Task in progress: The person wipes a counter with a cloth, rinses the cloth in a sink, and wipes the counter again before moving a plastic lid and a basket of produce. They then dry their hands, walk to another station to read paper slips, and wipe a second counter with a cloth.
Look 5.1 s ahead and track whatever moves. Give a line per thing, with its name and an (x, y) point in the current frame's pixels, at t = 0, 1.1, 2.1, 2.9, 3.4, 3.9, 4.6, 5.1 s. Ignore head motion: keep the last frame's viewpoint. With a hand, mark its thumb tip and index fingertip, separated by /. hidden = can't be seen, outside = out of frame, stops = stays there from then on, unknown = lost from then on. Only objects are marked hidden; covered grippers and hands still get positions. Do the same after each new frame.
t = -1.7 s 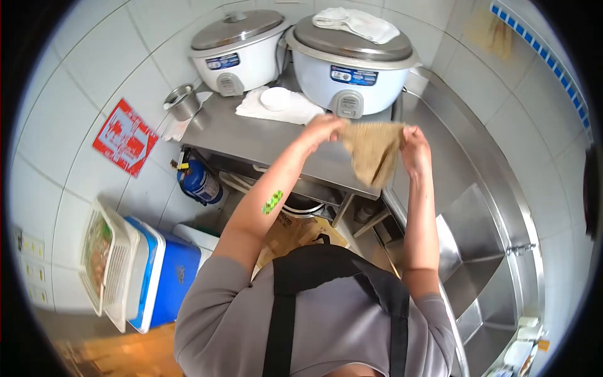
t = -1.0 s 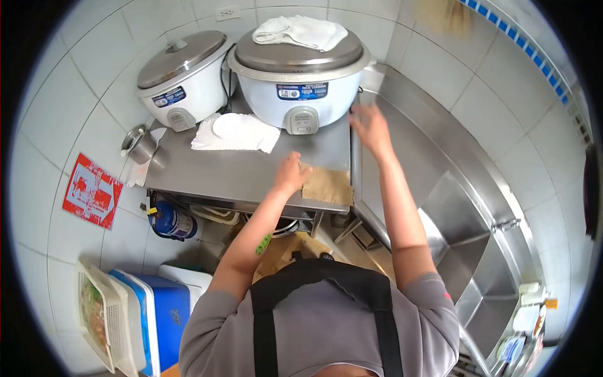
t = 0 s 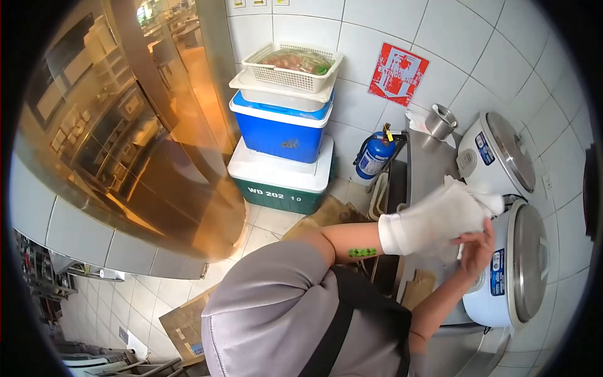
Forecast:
white towel mitt: (436, 221) (557, 241) hidden hidden hidden hidden hidden hidden
left hand: (471, 248)/(477, 239) (308, 243)/(308, 237) (153, 330)/(159, 332) (118, 355)/(122, 356) (64, 308)/(66, 307) unknown
right hand: (481, 258)/(483, 220) (565, 243)/(571, 244) (145, 299)/(151, 301) unknown

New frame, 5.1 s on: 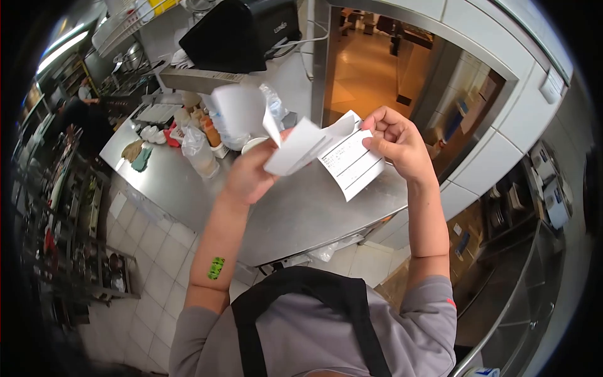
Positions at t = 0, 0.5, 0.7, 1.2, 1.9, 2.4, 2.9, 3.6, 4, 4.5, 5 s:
printed paper slip: (351, 163) (319, 134) (325, 30) outside hidden hidden hidden hidden hidden hidden hidden
printed paper slip: (298, 147) (244, 129) (229, 146) (224, 201) (183, 238) (113, 280) (87, 245) (76, 191) (73, 193) (77, 177) (79, 150)
printed paper slip: (241, 110) (194, 181) (173, 158) (190, 208) hidden hidden hidden hidden (70, 192) (71, 174) (66, 176)
left hand: (279, 151)/(295, 126) (230, 137)/(225, 121) (217, 153)/(205, 139) (228, 206)/(226, 200) (181, 243)/(180, 236) (114, 283)/(115, 278) (85, 247)/(88, 243) (75, 193)/(82, 191) (64, 193)/(70, 187) (67, 176)/(71, 173) (63, 178)/(65, 176)
right hand: (367, 142)/(366, 128) (332, 121)/(327, 115) (354, 25)/(351, 21) outside outside outside (239, 13)/(238, 15) (77, 188)/(74, 180) (72, 188)/(69, 182) (82, 175)/(81, 171) (80, 148)/(80, 147)

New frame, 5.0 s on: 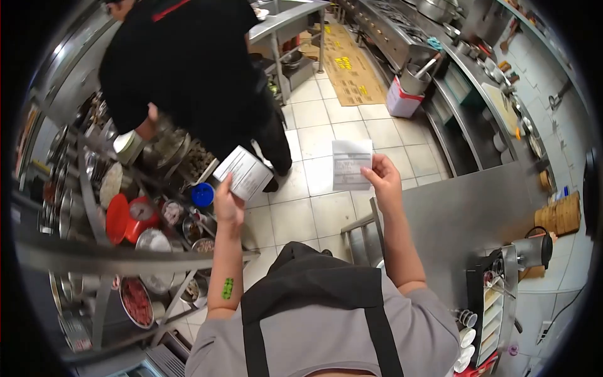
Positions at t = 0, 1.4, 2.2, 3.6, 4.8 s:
printed paper slip: (352, 165) (378, 41) (321, 16) outside hidden
printed paper slip: (243, 172) (348, 47) (299, 29) (261, 20) (283, 62)
left hand: (228, 173)/(238, 164) (335, 39)/(343, 42) (288, 26)/(294, 27) (262, 20)/(257, 22) (296, 57)/(296, 61)
right hand: (363, 169)/(365, 163) (385, 40)/(384, 36) (328, 14)/(326, 12) outside unknown

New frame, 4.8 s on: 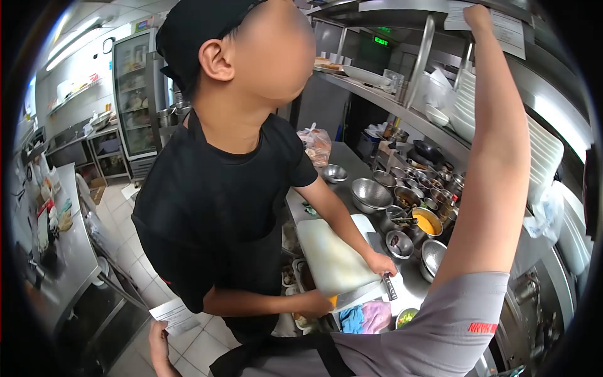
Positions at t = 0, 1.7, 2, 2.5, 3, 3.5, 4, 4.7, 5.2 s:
printed paper slip: (174, 316) (99, 187) (93, 178) (86, 170) (75, 162) (63, 160) (54, 148) (43, 128) hidden
left hand: (161, 324)/(165, 326) (89, 182)/(94, 180) (86, 179)/(90, 179) (82, 169)/(85, 170) (72, 162)/(73, 164) (61, 159)/(60, 161) (55, 146)/(52, 149) (59, 149)/(56, 153) (72, 151)/(71, 156)
right hand: (468, 10)/(470, 7) (116, 43)/(118, 39) (99, 96)/(99, 97) (162, 201)/(166, 202) (111, 162)/(112, 162) (59, 134)/(58, 136) (54, 138)/(52, 139) (44, 128)/(44, 128) unknown

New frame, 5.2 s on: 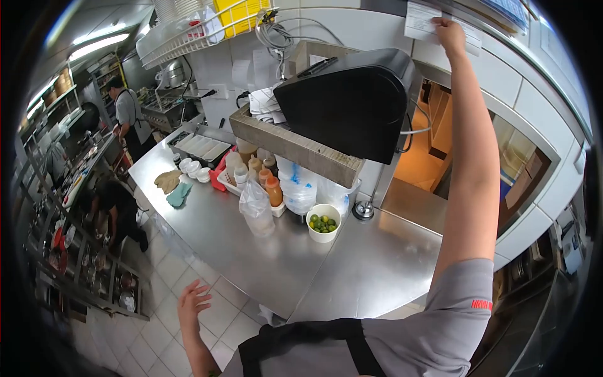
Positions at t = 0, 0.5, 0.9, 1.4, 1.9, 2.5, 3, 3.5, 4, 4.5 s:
tan cleaning cloth: (168, 181) (168, 181) (168, 181) (168, 181) (168, 181) (168, 181) (168, 181) (168, 181) (164, 172) (206, 223)
left hand: (194, 290)/(199, 282) outside outside outside (183, 368)/(185, 364) (179, 376)/(183, 374) (173, 282)/(177, 278) (173, 195)/(174, 193) (159, 168)/(161, 168) (173, 217)/(180, 218)
right hand: (437, 26)/(432, 20) (446, 98)/(442, 87) (290, 348)/(286, 346) (258, 351)/(258, 350) (261, 363)/(259, 362) (259, 361)/(257, 359) (202, 309)/(208, 309) (203, 269)/(206, 267) (170, 228)/(175, 228) (186, 229)/(197, 219)

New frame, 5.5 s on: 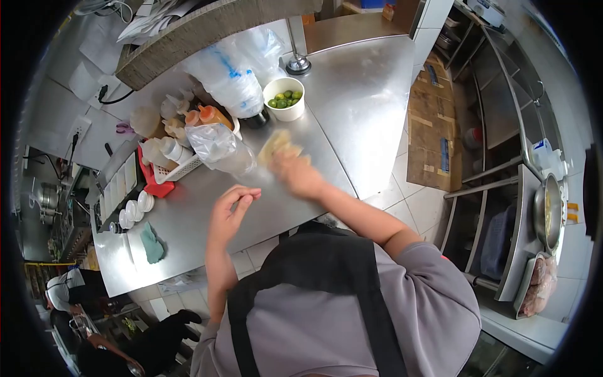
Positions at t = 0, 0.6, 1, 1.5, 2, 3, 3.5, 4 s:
tan cleaning cloth: (280, 150) (392, 68) (305, 126) (276, 156) (162, 216) (169, 234) (158, 245) (142, 238)
teal cleaning cloth: (152, 243) (152, 243) (152, 243) (152, 243) (145, 240) (132, 260) stops
left hand: (250, 198)/(258, 194) (242, 220)/(247, 216) (238, 211)/(221, 198) (236, 177)/(205, 160) (153, 247)/(143, 241) (145, 237)/(155, 227) (138, 249)/(140, 228) (117, 228)/(114, 223)
right hand: (288, 176)/(277, 164) (380, 74)/(380, 64) (297, 143)/(295, 125) (274, 181)/(270, 163) (167, 233)/(161, 222) (173, 194)/(181, 183) (153, 219)/(154, 212) (140, 208)/(143, 204)

